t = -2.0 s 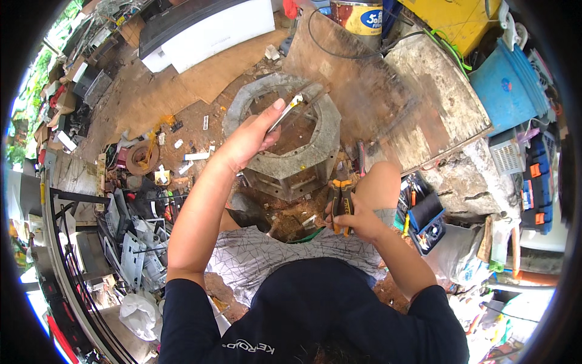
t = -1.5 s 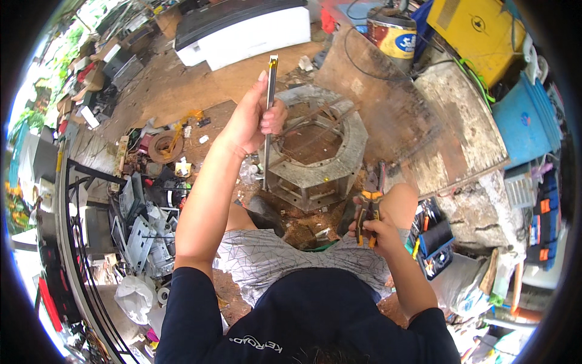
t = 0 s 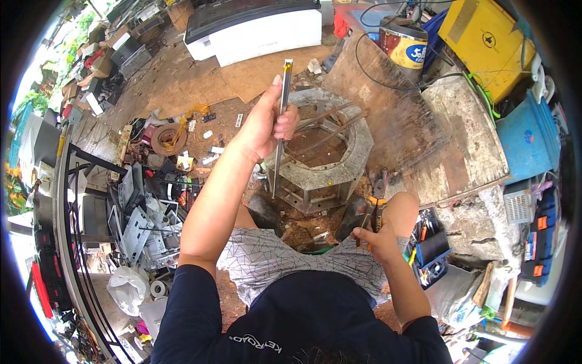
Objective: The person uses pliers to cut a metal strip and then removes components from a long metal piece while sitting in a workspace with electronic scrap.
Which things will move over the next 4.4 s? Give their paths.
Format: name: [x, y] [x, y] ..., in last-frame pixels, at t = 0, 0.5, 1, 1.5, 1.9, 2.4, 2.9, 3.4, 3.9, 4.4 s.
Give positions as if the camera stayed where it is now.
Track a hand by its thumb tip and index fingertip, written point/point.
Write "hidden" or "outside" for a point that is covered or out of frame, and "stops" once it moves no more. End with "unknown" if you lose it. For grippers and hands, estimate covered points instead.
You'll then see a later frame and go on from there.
long thin metal strip: [281, 129] [279, 139] [279, 134] [280, 138] [282, 142] [294, 162] [297, 125] [297, 134] [302, 136] [304, 136]
yellow and black cutting pliers: [374, 211] [382, 214] [372, 211] [359, 223] [358, 222] [324, 198] [302, 186] [305, 193] [309, 195] [316, 193]
left hand: [273, 77]/[276, 121] [265, 82]/[271, 125] [263, 80]/[269, 120] [267, 82]/[273, 124] [270, 88]/[276, 131] [280, 117]/[294, 154] [275, 144]/[304, 155] [280, 146]/[303, 150] [288, 147]/[303, 162] [289, 142]/[312, 156]
right hand: [355, 231]/[360, 212] [380, 232]/[373, 211] [363, 220]/[366, 208] [360, 227]/[343, 217] [358, 226]/[344, 214] [321, 209]/[296, 203] [300, 204]/[274, 197] [304, 198]/[300, 218] [304, 196]/[292, 208] [314, 190]/[301, 209]

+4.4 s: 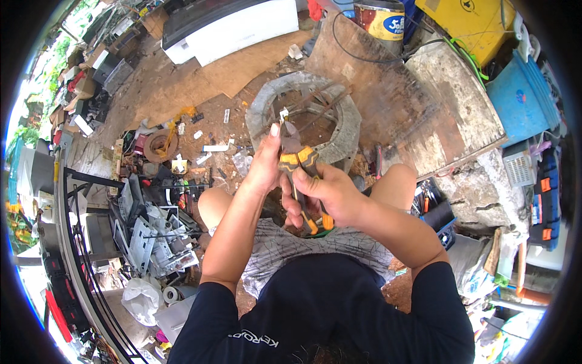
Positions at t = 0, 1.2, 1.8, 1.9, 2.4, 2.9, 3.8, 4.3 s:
long thin metal strip: [284, 118] [271, 148] [274, 153] [275, 153] [285, 148] [276, 129] [274, 128] [282, 155]
yellow and black cutting pliers: [300, 173] [354, 195] [348, 188] [351, 184] [339, 184] [294, 176] [299, 171] [373, 169]
left hand: [269, 126]/[296, 138] [238, 107]/[258, 145] [254, 117]/[271, 153] [259, 120]/[274, 155] [270, 127]/[285, 157] [267, 145]/[291, 152] [262, 141]/[290, 152] [261, 120]/[279, 153]
right hand: [296, 170]/[288, 191] [351, 216]/[351, 190] [345, 207]/[339, 194] [347, 203]/[341, 195] [342, 204]/[325, 187] [305, 195]/[282, 184] [304, 185]/[298, 189] [361, 185]/[365, 152]

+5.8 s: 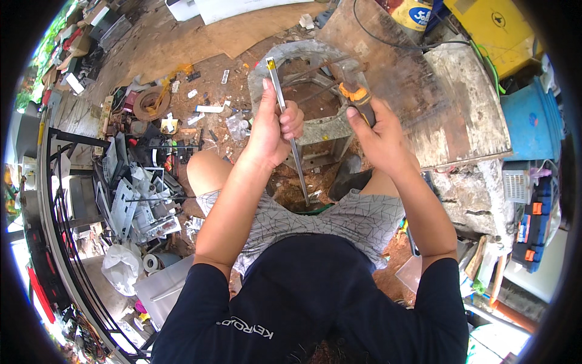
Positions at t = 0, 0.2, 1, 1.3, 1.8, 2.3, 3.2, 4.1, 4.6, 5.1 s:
long thin metal strip: [289, 129] [290, 130] [294, 130] [293, 130] [295, 135] [296, 140] [300, 135] stops
yellow and black cutting pliers: [358, 100] [354, 96] [321, 83] [327, 84] [329, 87] [339, 91] [355, 68] [337, 69] [333, 69] [332, 72]
left hand: [259, 81]/[279, 122] [260, 82]/[280, 124] [266, 90]/[289, 129] [270, 92]/[288, 133] [272, 97]/[289, 139] [284, 108]/[293, 144] [273, 86]/[286, 130] [279, 85]/[292, 127] stops
right hand: [351, 115]/[351, 91] [345, 114]/[340, 99] [345, 95]/[340, 72] [350, 91]/[349, 79] [351, 88]/[351, 81] [360, 82]/[363, 78] [382, 83]/[368, 68] [368, 74]/[355, 55] [361, 73]/[353, 57] [361, 75]/[353, 59]

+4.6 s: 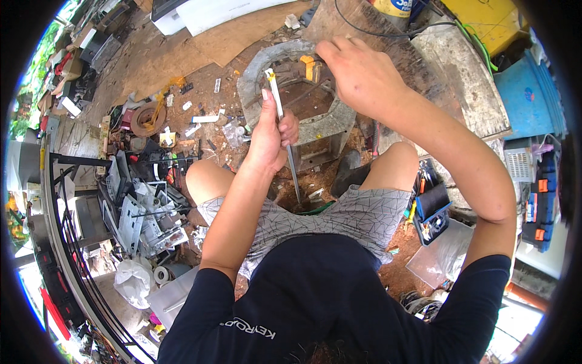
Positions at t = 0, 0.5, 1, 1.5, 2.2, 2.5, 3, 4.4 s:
long thin metal strip: [285, 135] [284, 134] [284, 135] [305, 98] [273, 129] [271, 129] [271, 131] [257, 85]
yellow and black cutting pliers: [311, 67] [311, 70] [316, 71] [337, 68] [334, 180] [327, 182] [341, 173] [274, 140]
left hand: [259, 92]/[278, 130] [260, 92]/[279, 130] [266, 97]/[281, 133] [287, 94]/[289, 129] [235, 90]/[261, 124] [233, 90]/[259, 124] [235, 91]/[260, 125] [251, 106]/[289, 118]
right hand: [341, 68]/[330, 52] [340, 69]/[330, 55] [337, 65]/[336, 54] [335, 43]/[340, 36] [340, 173]/[322, 179] [330, 187]/[324, 185] [333, 199]/[334, 187] [293, 179]/[288, 168]

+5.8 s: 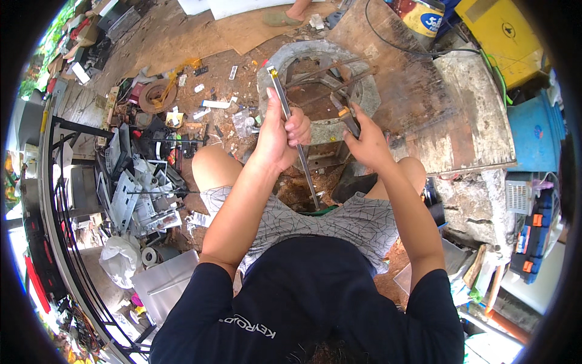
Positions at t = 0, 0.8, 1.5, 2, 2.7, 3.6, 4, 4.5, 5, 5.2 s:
long thin metal strip: [295, 135] [286, 122] [297, 103] [302, 100] [300, 125] [287, 123] [304, 102] stops
yellow and black cutting pliers: [346, 114] [331, 124] [337, 138] hidden hidden [350, 118] [337, 159] [323, 150] stops
left hand: [264, 90]/[284, 129] [269, 86]/[292, 113] [288, 101]/[304, 123] [291, 102]/[310, 117] [286, 100]/[304, 121] [279, 99]/[290, 126] [296, 102]/[300, 129] [295, 110]/[313, 125] stops
right hand: [348, 133]/[354, 105] [336, 123]/[339, 112] [305, 85]/[309, 79] [309, 91]/[313, 81] [308, 91]/[311, 85] [346, 135]/[354, 117] [336, 184]/[319, 161] [329, 180]/[309, 155] [331, 176]/[306, 155] [335, 177]/[307, 158]

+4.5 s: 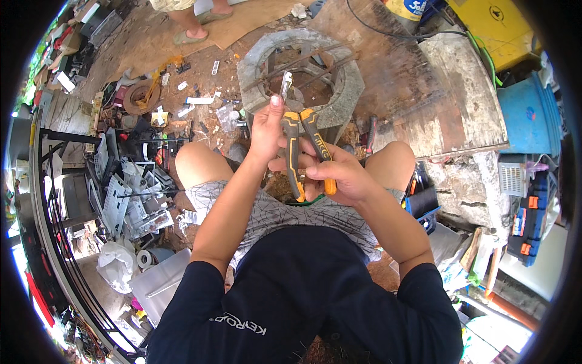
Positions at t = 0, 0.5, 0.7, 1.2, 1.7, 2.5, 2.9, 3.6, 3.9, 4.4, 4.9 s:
long thin metal strip: [285, 89] [284, 89] [283, 91] [284, 99] [275, 114] [272, 128] [269, 126] [277, 128] [278, 128] stops
yellow and black cutting pliers: [303, 138] [300, 135] [303, 135] [309, 143] [311, 139] [337, 109] [323, 110] hidden hidden hidden hidden
left hand: [274, 99]/[293, 113] [275, 99]/[292, 113] [273, 99]/[291, 111] [272, 104]/[280, 127] [262, 97]/[277, 123] [242, 92]/[263, 122] [241, 93]/[264, 121] [257, 97]/[278, 124] [262, 100]/[281, 126] [267, 96]/[288, 118] [261, 96]/[295, 98]
right hand: [309, 168]/[288, 144] [311, 164]/[286, 144] [315, 164]/[286, 147] [330, 133]/[291, 154] [307, 165]/[302, 149] [342, 120]/[344, 108] [325, 123]/[328, 113] [277, 87]/[278, 80] [284, 92]/[287, 86] [286, 93]/[294, 87] [287, 91]/[286, 75]

